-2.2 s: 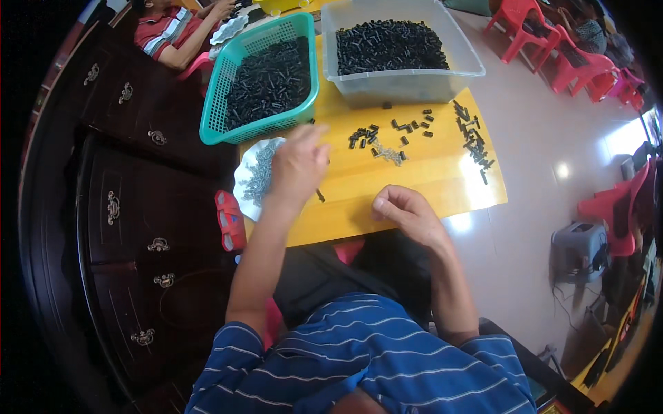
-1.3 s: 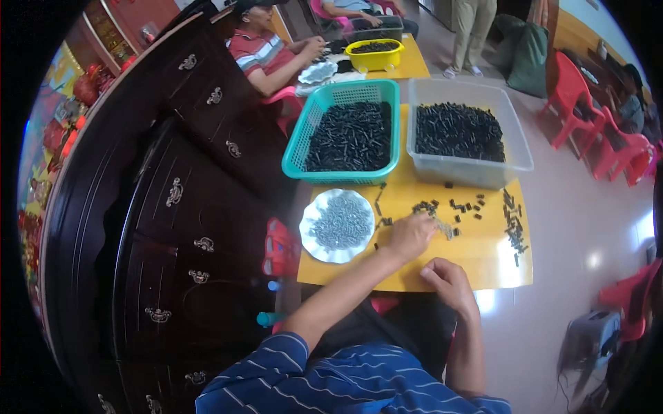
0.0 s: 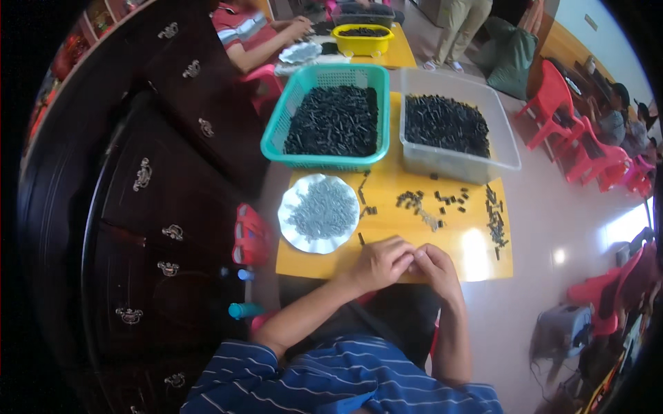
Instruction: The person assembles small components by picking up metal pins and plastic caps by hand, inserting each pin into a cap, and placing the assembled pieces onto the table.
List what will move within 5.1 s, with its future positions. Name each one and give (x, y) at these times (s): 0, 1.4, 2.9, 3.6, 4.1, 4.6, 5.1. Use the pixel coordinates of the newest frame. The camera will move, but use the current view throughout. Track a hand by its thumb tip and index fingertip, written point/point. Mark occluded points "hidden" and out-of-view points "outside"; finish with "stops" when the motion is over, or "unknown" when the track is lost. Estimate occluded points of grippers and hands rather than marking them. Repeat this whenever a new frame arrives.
black plastic cap: hidden hidden (413, 241) (417, 241) (414, 241) (423, 244) (434, 238)
left hand: (410, 252)/(410, 249) (393, 234)/(395, 233) (406, 236)/(407, 230) (407, 240)/(406, 235) (407, 239)/(407, 232) (397, 213)/(396, 208) (398, 189)/(399, 185)
right hand: (417, 247)/(413, 260) (404, 206)/(411, 206) (417, 241)/(414, 236) (423, 236)/(419, 234) (420, 239)/(417, 236) (432, 241)/(427, 238) (444, 233)/(439, 231)

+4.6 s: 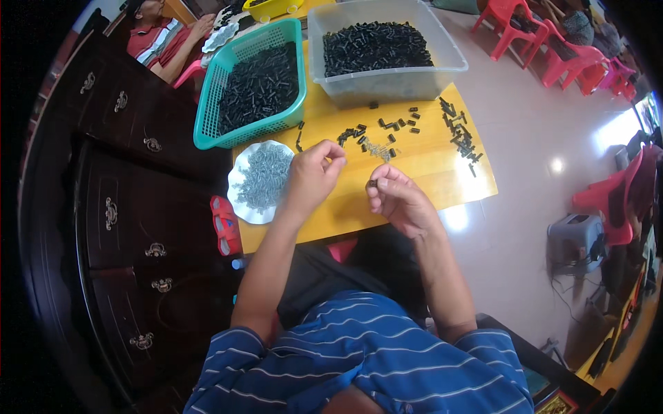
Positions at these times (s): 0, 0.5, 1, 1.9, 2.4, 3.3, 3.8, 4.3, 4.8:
black plastic cap: (372, 184) (384, 174) (383, 175) (377, 175) (364, 181) (361, 189) (358, 185) (359, 184) (366, 188)
left hand: (342, 158)/(339, 153) (341, 133)/(340, 129) (353, 133)/(352, 127) (345, 152)/(344, 144) (349, 179)/(351, 170) (352, 183)/(357, 178) (356, 193)/(364, 159) (361, 188)/(361, 169) (366, 193)/(372, 168)
right hand: (380, 179)/(375, 177) (394, 166)/(388, 165) (393, 167)/(388, 166) (386, 170)/(382, 168) (371, 179)/(368, 177) (368, 183)/(365, 185) (364, 182)/(355, 181) (373, 175)/(360, 178) (373, 178)/(356, 184)

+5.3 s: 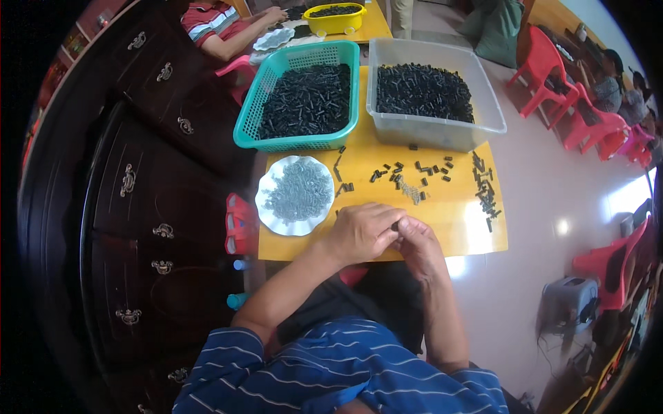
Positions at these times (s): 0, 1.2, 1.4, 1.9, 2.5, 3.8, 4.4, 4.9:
black plastic cap: hidden (375, 177) (375, 177) (386, 189) hidden (423, 204) (413, 210) (411, 211)
left hand: (396, 229)/(404, 212) (349, 165)/(353, 149) (371, 182)/(373, 165) (381, 192)/(389, 169) (416, 209)/(428, 191) (413, 191)/(416, 189) (407, 203)/(411, 200) (378, 175)/(379, 165)
right hand: (402, 219)/(390, 221) (388, 225)/(380, 217) (384, 227)/(377, 221) (391, 222)/(386, 215) (436, 202)/(430, 205) (422, 207)/(424, 198) (411, 212)/(411, 205) (411, 213)/(410, 207)

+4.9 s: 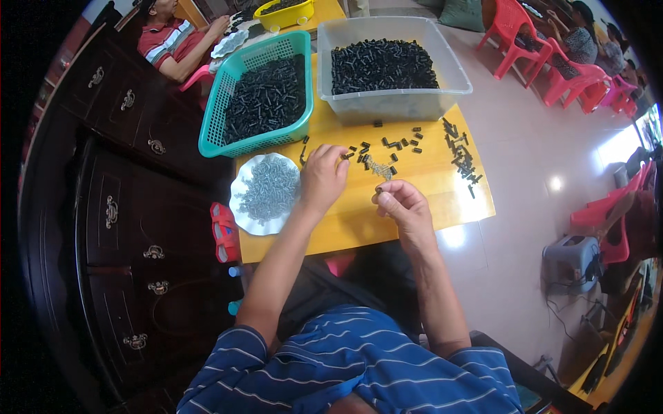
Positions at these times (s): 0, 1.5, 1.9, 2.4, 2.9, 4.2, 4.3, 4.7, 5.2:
black plastic cap: (379, 190) (357, 207) (354, 213) (363, 199) (360, 202) stops
thin black pin: hidden (352, 204) (355, 198) (360, 191) (360, 197) hidden hidden hidden hidden
left hand: (344, 160)/(344, 148) (346, 203)/(348, 200) (345, 207)/(345, 203) (353, 209)/(354, 180) (361, 206)/(363, 185) (362, 208)/(366, 193) (362, 209)/(366, 194) stops
right hand: (381, 193)/(380, 186) (360, 208)/(359, 203) (356, 213)/(356, 210) (367, 201)/(363, 198) (371, 196)/(362, 198) (371, 196)/(360, 205) (371, 197)/(361, 206) (376, 195)/(362, 197) (370, 199)/(358, 203)

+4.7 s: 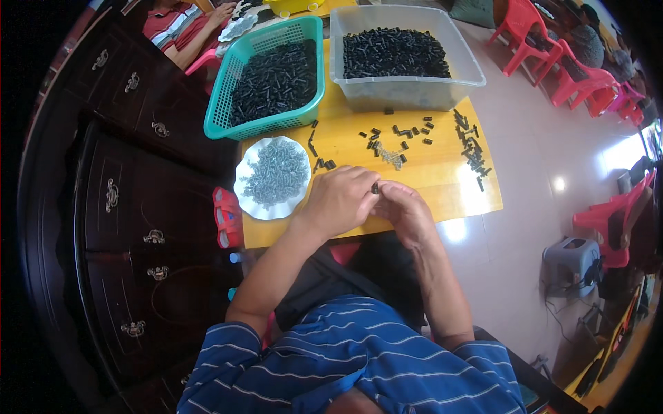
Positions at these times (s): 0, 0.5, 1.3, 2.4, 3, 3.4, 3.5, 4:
black plastic cap: hidden hidden hidden (354, 172) (423, 160) (423, 160) (426, 168) hidden
left hand: (370, 190)/(374, 178) (367, 192)/(371, 182) (322, 200)/(324, 197) (351, 178)/(357, 151) (370, 202)/(372, 180) (412, 180)/(414, 166) (422, 177)/(421, 167) (401, 185)/(399, 185)
right hand: (386, 182)/(371, 183) (380, 185)/(367, 190) (364, 203)/(366, 213) (369, 196)/(369, 199) (387, 183)/(387, 177) (471, 163)/(468, 157) (473, 164)/(469, 158) (458, 161)/(455, 157)

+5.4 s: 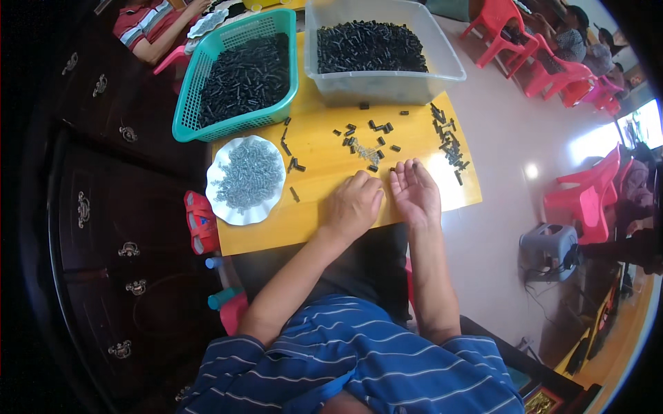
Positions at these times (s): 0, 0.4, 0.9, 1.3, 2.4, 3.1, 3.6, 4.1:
left hand: (380, 191)/(378, 186) (377, 192)/(376, 190) (358, 167)/(358, 159) (364, 163)/(366, 150) (358, 153)/(355, 154) (353, 158)/(350, 156) (347, 186)/(349, 183) (362, 181)/(362, 174)
right hand: (419, 160)/(415, 157) (413, 149)/(410, 147) (414, 153)/(410, 150) (418, 161)/(414, 158) (401, 160)/(393, 156) (398, 164)/(392, 165) (417, 158)/(407, 162) (398, 169)/(393, 168)

